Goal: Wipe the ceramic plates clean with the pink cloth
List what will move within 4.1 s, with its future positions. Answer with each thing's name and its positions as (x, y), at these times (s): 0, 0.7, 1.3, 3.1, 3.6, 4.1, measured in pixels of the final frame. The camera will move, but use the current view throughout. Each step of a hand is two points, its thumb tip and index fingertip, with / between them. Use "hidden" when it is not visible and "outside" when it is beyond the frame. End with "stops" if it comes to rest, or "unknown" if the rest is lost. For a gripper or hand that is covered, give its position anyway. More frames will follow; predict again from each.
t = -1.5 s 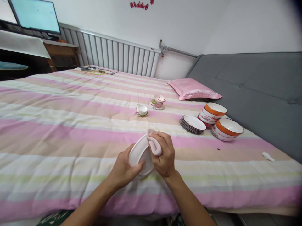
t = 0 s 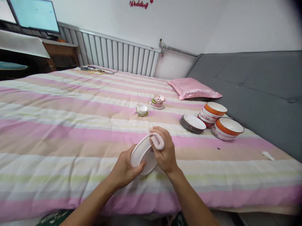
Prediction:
white ceramic plate: (143, 156) (155, 144) (147, 151) (152, 148) (149, 156) (158, 142)
pink cloth: (158, 141) (174, 139) (165, 137) hidden (158, 138) (135, 160)
left hand: (144, 161)/(146, 147) (153, 156)/(148, 146) (146, 159)/(147, 146) (150, 164)/(152, 158) (150, 168)/(148, 170) (145, 165)/(142, 166)
right hand: (152, 140)/(150, 132) (174, 129)/(171, 134) (163, 138)/(162, 127) unknown

